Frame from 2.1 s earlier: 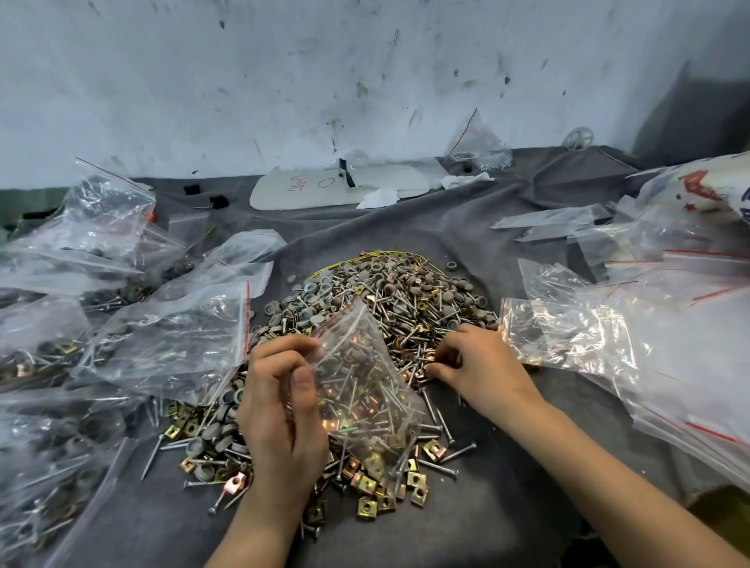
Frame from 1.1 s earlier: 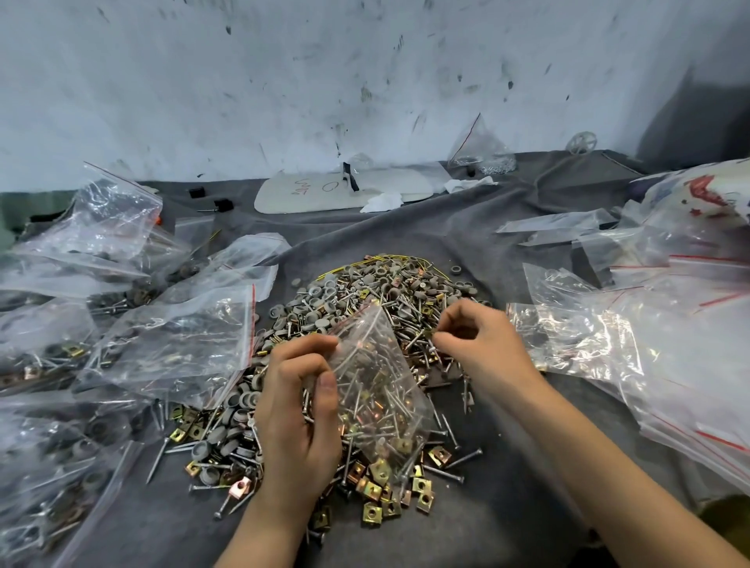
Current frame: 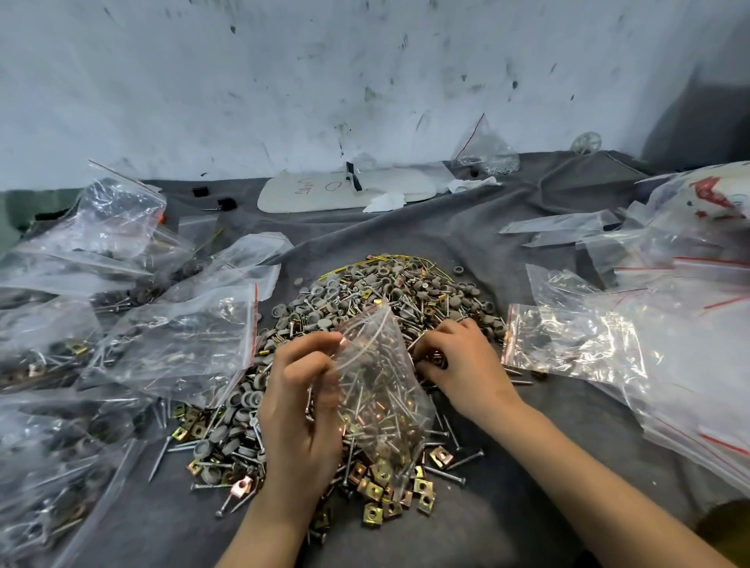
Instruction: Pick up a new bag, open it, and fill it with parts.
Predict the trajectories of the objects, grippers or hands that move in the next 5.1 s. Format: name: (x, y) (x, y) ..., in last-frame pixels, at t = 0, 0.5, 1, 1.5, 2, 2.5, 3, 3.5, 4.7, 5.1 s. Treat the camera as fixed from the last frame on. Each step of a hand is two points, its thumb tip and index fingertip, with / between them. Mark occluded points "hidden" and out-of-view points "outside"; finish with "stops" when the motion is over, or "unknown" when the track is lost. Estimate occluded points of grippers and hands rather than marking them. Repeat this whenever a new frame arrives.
grey plastic cap: hidden hidden hidden hidden (352, 327) (387, 454) (390, 456) hidden hidden hidden
left hand: (327, 362)/(333, 358) (341, 361)/(351, 354) (318, 356)/(330, 347) (318, 356)/(331, 347) (328, 361)/(339, 356) (323, 358)/(329, 350) (324, 367)/(333, 357) (321, 359)/(327, 347) stops
right hand: (413, 361)/(409, 354) (365, 312)/(350, 305) (459, 321)/(447, 314) (413, 327)/(412, 322) (354, 318)/(346, 310) (398, 323)/(395, 315) (340, 324)/(335, 324) (371, 307)/(369, 301) (323, 331)/(313, 320) (318, 330)/(313, 320)

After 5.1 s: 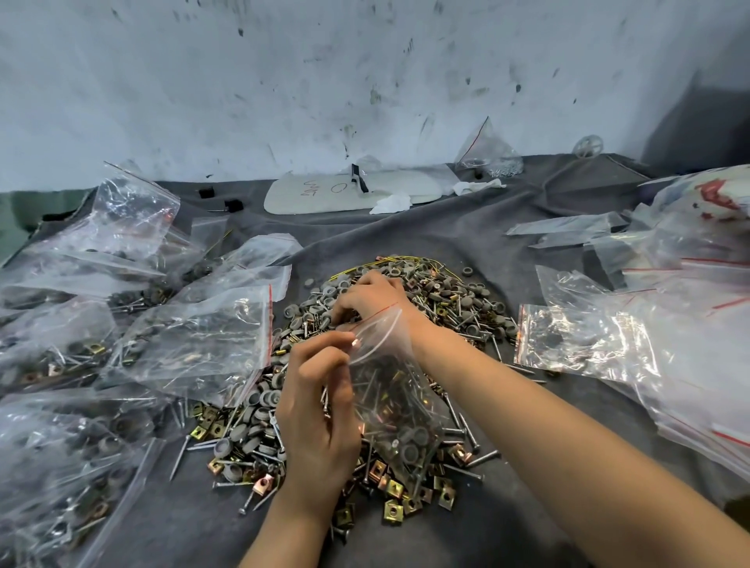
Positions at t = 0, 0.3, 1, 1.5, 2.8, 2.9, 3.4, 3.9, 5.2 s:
clear zip bag with red seal: (394, 392) (394, 395) (398, 393) (399, 390) (402, 396) (398, 391) (395, 395) (399, 399) (521, 410)
left hand: (341, 360)/(348, 349) (341, 360)/(348, 349) (344, 360)/(350, 352) (343, 355)/(350, 348) (352, 362)/(357, 353) (348, 361)/(353, 353) (348, 360)/(353, 352) (350, 359)/(353, 350) (514, 357)/(488, 256)
right hand: (333, 330)/(327, 320) (338, 331)/(334, 323) (350, 281)/(350, 274) (404, 292)/(389, 286) (374, 293)/(358, 293) (383, 283)/(363, 282) (350, 360)/(350, 329) (360, 323)/(354, 316) (492, 363)/(503, 357)

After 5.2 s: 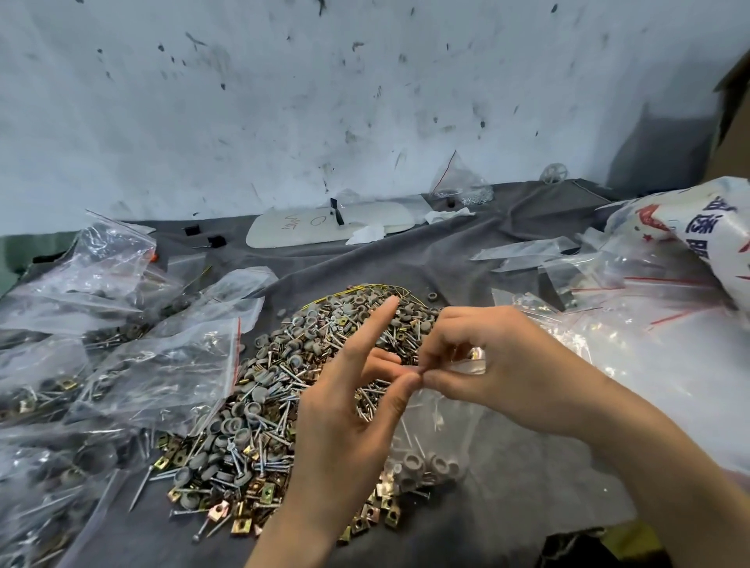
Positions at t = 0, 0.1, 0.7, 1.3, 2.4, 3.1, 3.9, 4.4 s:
clear zip bag with red seal: (429, 424) (430, 426) (428, 433) (428, 435) (255, 215) hidden hidden hidden
clear zip bag with red seal: (560, 336) (560, 336) (560, 336) (560, 336) (560, 336) (519, 349) (418, 446) (404, 488)
left hand: (421, 376)/(390, 290) (421, 377)/(404, 310) (420, 379)/(412, 395) (403, 395)/(398, 408) (161, 192)/(173, 209) (353, 372)/(360, 356) (424, 457)/(447, 467) (444, 491)/(427, 505)
right hand: (414, 383)/(418, 377) (415, 380)/(417, 377) (425, 383)/(438, 383) (445, 377)/(488, 394) (479, 363)/(489, 369) (513, 351)/(515, 348) (408, 453)/(421, 460) (423, 459)/(426, 443)

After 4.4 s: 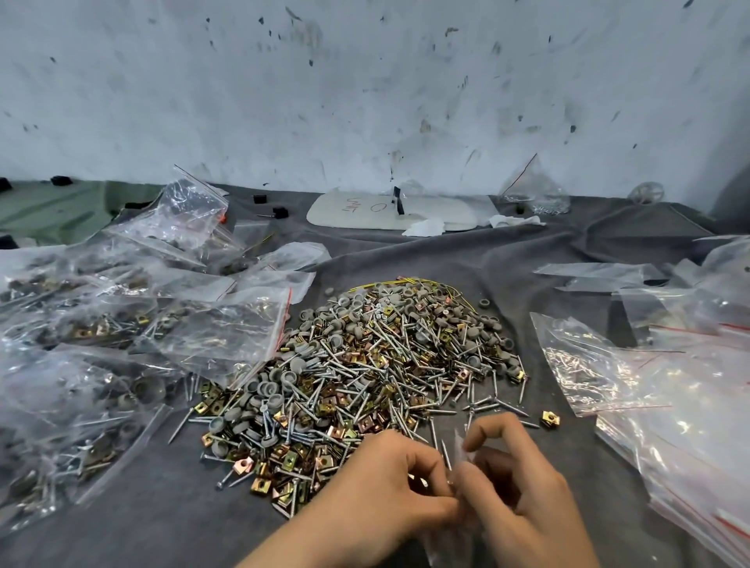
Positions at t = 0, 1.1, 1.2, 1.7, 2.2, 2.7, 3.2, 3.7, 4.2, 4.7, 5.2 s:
clear zip bag with red seal: (455, 509) (373, 503) (369, 508) (397, 552) outside (350, 495) (388, 547) (352, 491) (355, 502) (344, 467) (360, 492)
silver screw: hidden hidden (449, 485) (441, 438) hidden hidden hidden hidden hidden hidden hidden
silver screw: hidden hidden hidden hidden hidden hidden hidden hidden hidden (433, 436) (433, 360)
left hand: (467, 509)/(449, 520) (351, 434)/(351, 463) (330, 418)/(339, 452) (421, 473)/(426, 472) (403, 455)/(409, 462) (357, 424)/(365, 430) (407, 460)/(417, 469) (345, 416)/(359, 422) (374, 415)/(390, 423) (333, 394)/(351, 395) (370, 413)/(382, 417)
right hand: (451, 469)/(459, 455) (438, 470)/(451, 460) (450, 484)/(452, 473) (457, 436)/(459, 434) (448, 419)/(439, 413) (453, 488)/(460, 492) (453, 420)/(456, 390) (469, 436)/(465, 430) (457, 385)/(454, 329) (430, 453)/(427, 439) (461, 352)/(445, 352)

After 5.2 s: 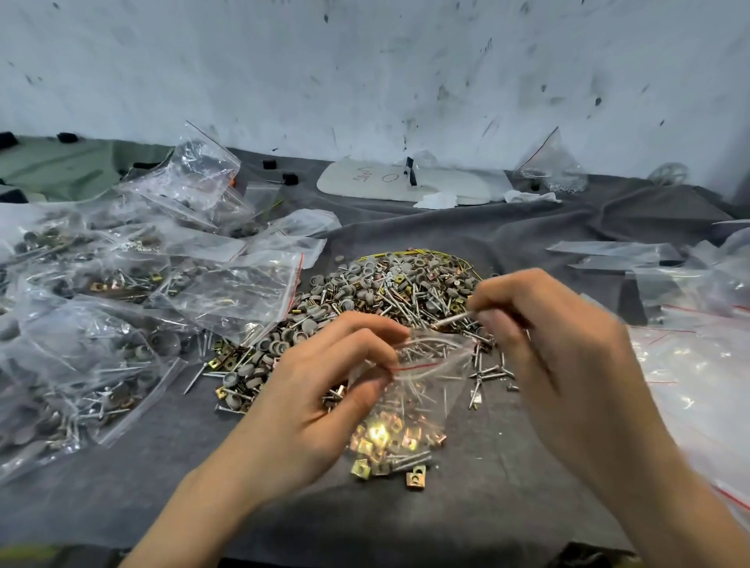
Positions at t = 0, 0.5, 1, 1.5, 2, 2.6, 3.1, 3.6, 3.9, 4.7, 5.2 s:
clear zip bag with red seal: (408, 404) (389, 393) (396, 401) (394, 404) (394, 405) (370, 391) (377, 395) (397, 415) (393, 408) (386, 408) (399, 398)
brass clip nut: (416, 477) (416, 477) (416, 477) (416, 477) (416, 477) (416, 477) (424, 436) (433, 391) hidden hidden hidden
left hand: (388, 367)/(398, 372) (359, 353)/(372, 359) (366, 364)/(379, 370) (363, 361)/(382, 361) (365, 362)/(380, 367) (340, 345)/(355, 349) (351, 349)/(363, 344) (424, 386)/(416, 381) (408, 365)/(407, 364) (423, 381)/(420, 328) (421, 378)/(411, 371)
right hand: (480, 312)/(464, 311) (428, 389)/(426, 386) (471, 327)/(470, 321) (455, 376)/(440, 371) (473, 363)/(461, 358) (439, 390)/(446, 394) (416, 462)/(437, 457) (425, 415)/(439, 395) (423, 391)/(414, 373) (443, 357)/(436, 349) (435, 329)/(426, 318)

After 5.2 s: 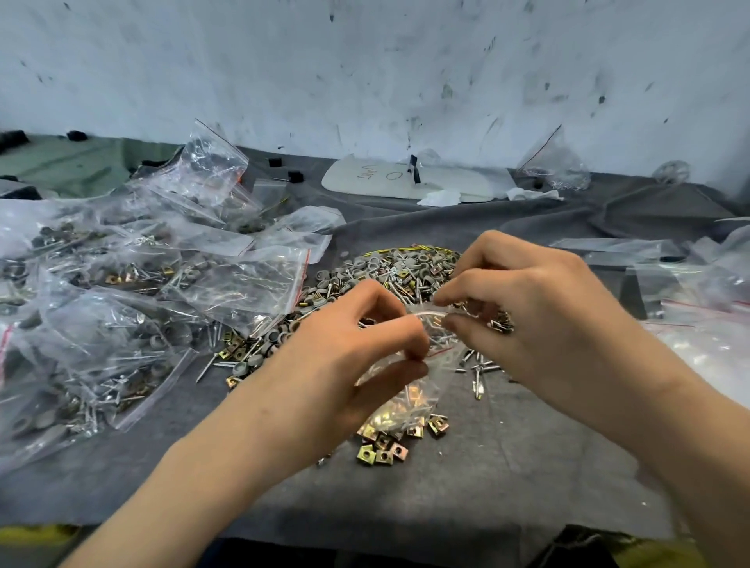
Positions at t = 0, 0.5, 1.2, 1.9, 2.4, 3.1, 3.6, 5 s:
clear zip bag with red seal: (404, 381) (388, 363) (381, 369) (373, 357) (383, 363) (370, 351) (371, 360) (340, 344)
left hand: (425, 362)/(415, 356) (399, 336)/(389, 335) (387, 351)/(378, 355) (373, 335)/(369, 337) (385, 346)/(379, 350) (373, 330)/(367, 333) (372, 337)/(367, 343) (336, 320)/(336, 320)
right hand: (439, 317)/(430, 307) (487, 268)/(484, 271) (396, 452)/(398, 448) (445, 376)/(435, 364) (441, 394)/(443, 387) (416, 371)/(407, 361) (405, 391)/(411, 386) (417, 389)/(425, 372)

